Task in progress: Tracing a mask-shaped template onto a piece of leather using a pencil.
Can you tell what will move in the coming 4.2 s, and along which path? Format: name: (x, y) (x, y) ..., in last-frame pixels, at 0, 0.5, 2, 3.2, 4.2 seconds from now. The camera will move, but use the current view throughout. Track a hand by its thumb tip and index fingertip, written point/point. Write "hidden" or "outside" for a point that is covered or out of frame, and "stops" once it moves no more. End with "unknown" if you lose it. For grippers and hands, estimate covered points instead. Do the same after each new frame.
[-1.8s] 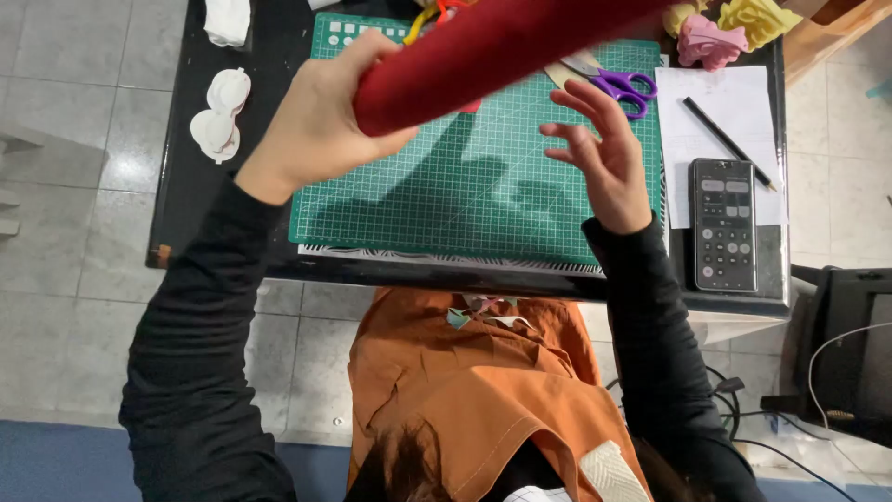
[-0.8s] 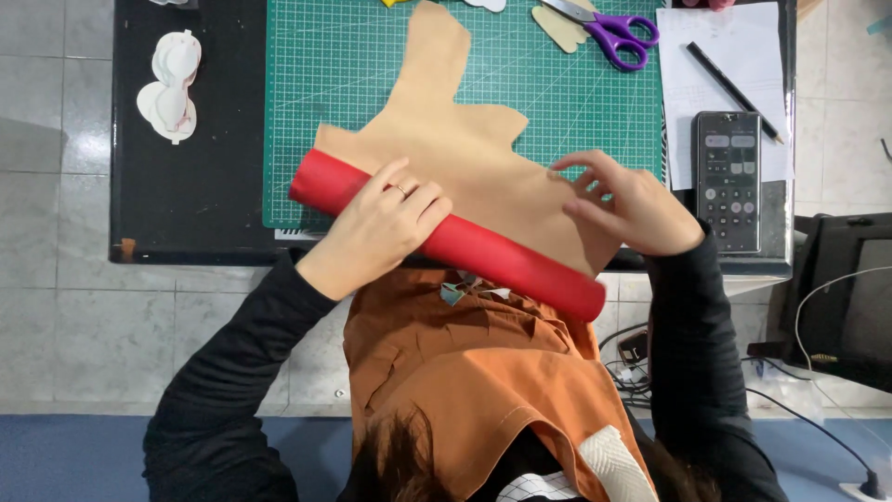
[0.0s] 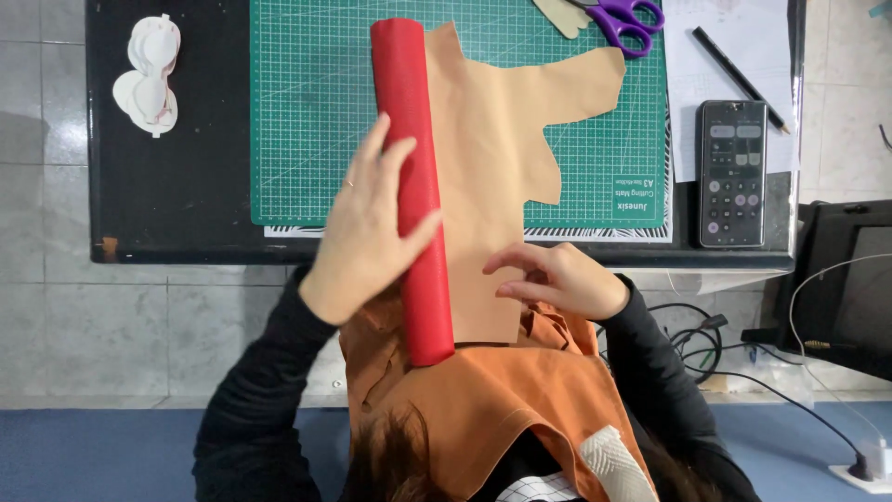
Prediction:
red leather roll with tan backing: (460, 188) (423, 181) (403, 149) (425, 161) (425, 161)
left hand: (435, 216)/(409, 140) (326, 189)/(335, 134) (307, 162)/(255, 110) (436, 320)/(437, 299) (408, 320)/(385, 376)
right hand: (506, 293)/(494, 274) (503, 283)/(494, 268) (601, 229)/(600, 220) (752, 208)/(742, 172) (625, 17)/(650, 5)

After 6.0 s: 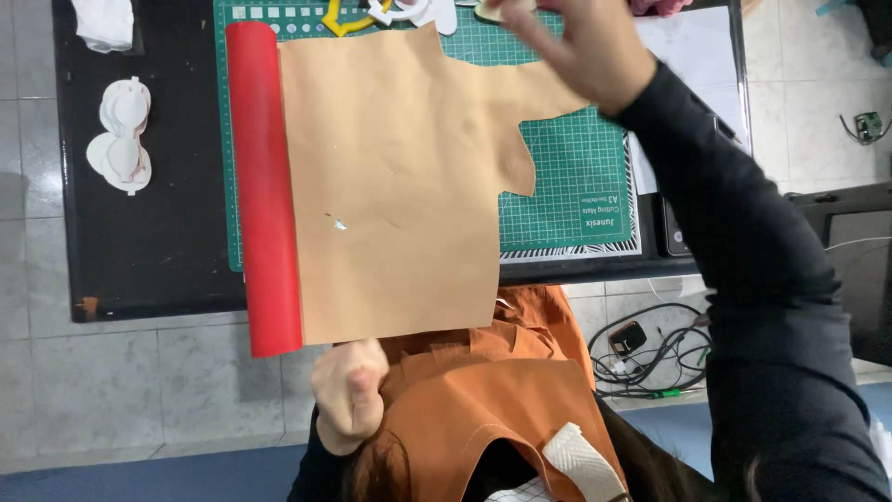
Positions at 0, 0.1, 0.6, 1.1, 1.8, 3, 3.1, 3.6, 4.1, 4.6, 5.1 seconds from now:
left hand: (370, 366)/(381, 385) (389, 347)/(406, 362) (415, 306)/(514, 226) (519, 363)/(492, 240) (609, 338)/(558, 233) (583, 393)/(586, 261) (509, 338)/(569, 247) (617, 385)/(557, 238) (601, 391)/(571, 263) (535, 403)/(552, 289) (528, 396)/(557, 290)
right hand: (492, 68)/(479, 53) (479, 198)/(449, 163) (440, 310)/(430, 261) (445, 317)/(431, 282) (535, 239)/(549, 266) (586, 250)/(549, 277) (539, 279)/(524, 248) (570, 243)/(534, 286) (576, 225)/(560, 280) (571, 245)/(535, 289) (567, 246)/(538, 289)

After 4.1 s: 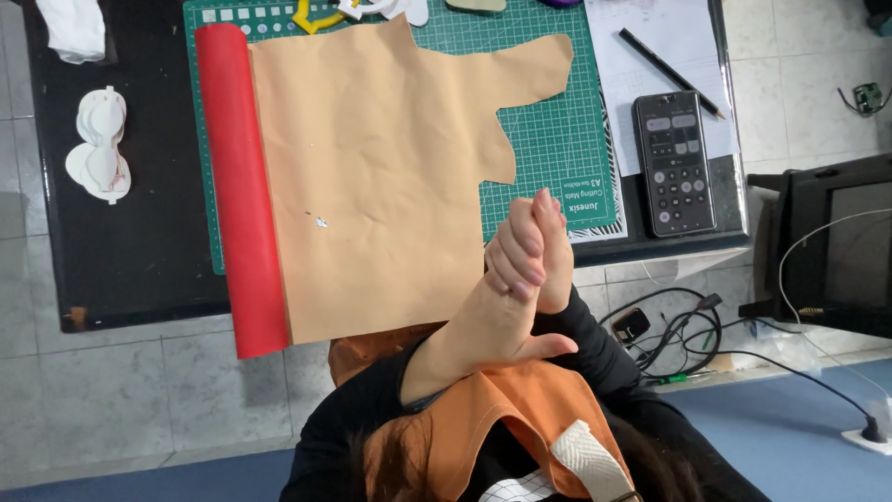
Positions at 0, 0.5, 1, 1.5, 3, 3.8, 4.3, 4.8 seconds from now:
red-orange mask-shaped template: outside outside outside outside outside (483, 23) (540, 40) (535, 32)
left hand: (583, 358)/(550, 231) (519, 374)/(535, 260) (510, 366)/(539, 261) (539, 326)/(555, 271) (358, 67)/(345, 44) (431, 111)/(419, 89) (523, 61)/(514, 13) (507, 68)/(499, 41)
right hand: (554, 192)/(540, 250) (547, 212)/(514, 260) (544, 214)/(517, 260) (710, 174)/(670, 187) (493, 4)/outside unknown

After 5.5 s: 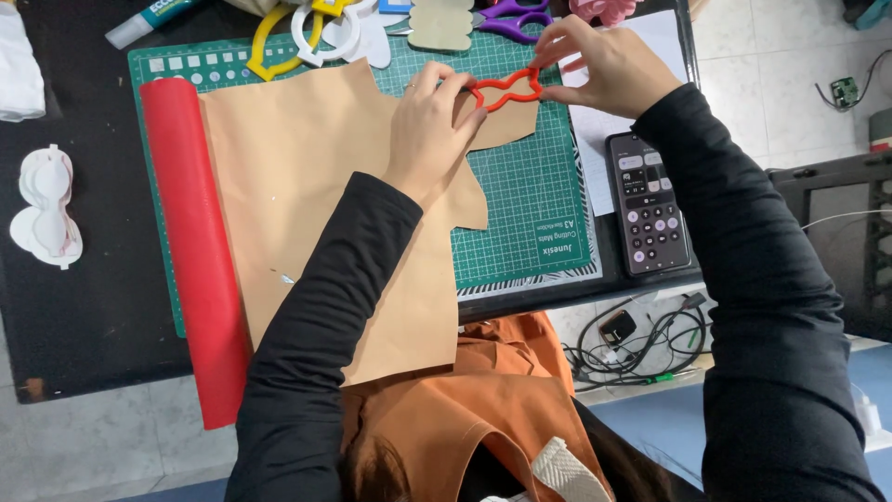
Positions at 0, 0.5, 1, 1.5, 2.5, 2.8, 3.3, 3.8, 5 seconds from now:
right hand: (547, 91)/(550, 43) (545, 89)/(550, 45) (548, 90)/(547, 47) (549, 87)/(550, 48) (553, 86)/(552, 52) (550, 88)/(552, 51) (551, 88)/(553, 51) (551, 84)/(552, 49) (694, 159)/(694, 154)

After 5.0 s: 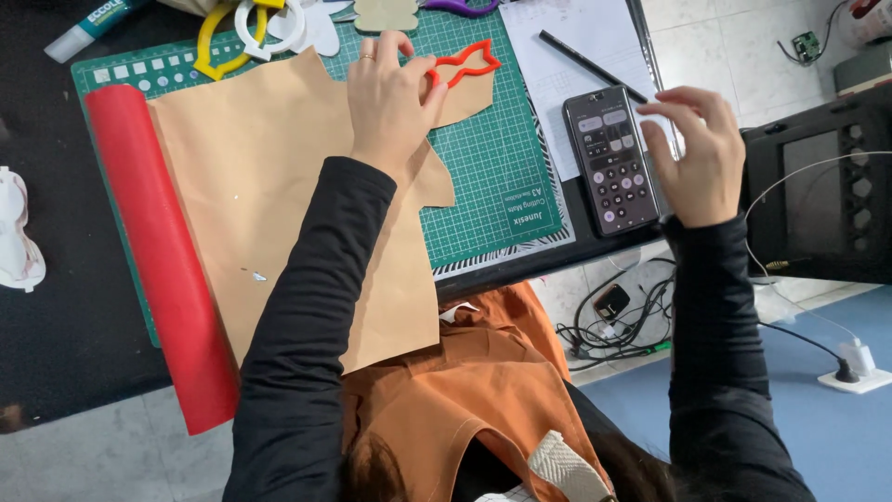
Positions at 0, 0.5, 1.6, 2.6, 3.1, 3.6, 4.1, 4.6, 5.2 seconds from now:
black pencil: (595, 68) (601, 69) (510, 17) (505, 13) (518, 12) (522, 13) (536, 8) (540, 7) (546, 11)
right hand: (642, 120)/(642, 114) (645, 79)/(653, 78) (462, 37)/(482, 24) (449, 37)/(465, 28) (464, 35)/(477, 27) (476, 32)/(492, 24) (488, 26)/(505, 14) (496, 24)/(509, 18) (496, 34)/(509, 28)

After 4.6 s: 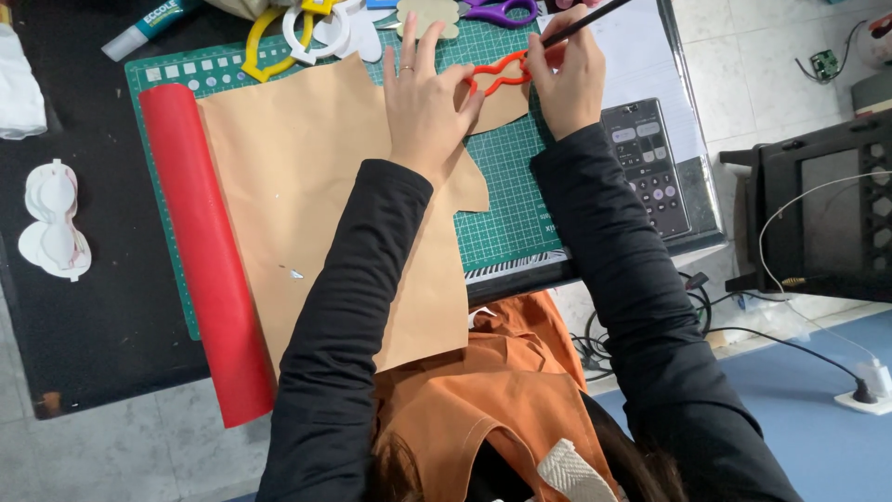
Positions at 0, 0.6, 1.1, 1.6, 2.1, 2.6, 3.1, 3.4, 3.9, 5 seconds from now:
red-orange mask-shaped template: (499, 74) (499, 73) (498, 74) (494, 74) (489, 77) (486, 78) (487, 78) (499, 76) (499, 95) (497, 98)
black pencil: (578, 25) (583, 29) (579, 30) (559, 30) (543, 34) (530, 37) (538, 30) (603, 30) (568, 87) (558, 103)
left hand: (479, 87)/(470, 74) (478, 86)/(469, 73) (478, 86)/(469, 73) (477, 84)/(468, 72) (477, 85)/(469, 73) (478, 86)/(468, 73) (479, 85)/(468, 72) (477, 89)/(468, 76) (476, 104)/(465, 88) (479, 113)/(464, 89)
right hand: (533, 39)/(547, 34) (533, 49)/(547, 44) (535, 52)/(547, 46) (513, 57)/(525, 48) (501, 57)/(513, 51) (485, 71)/(499, 62) (487, 59)/(500, 51) (530, 33)/(548, 24) (560, 69)/(547, 46) (519, 105)/(520, 78)

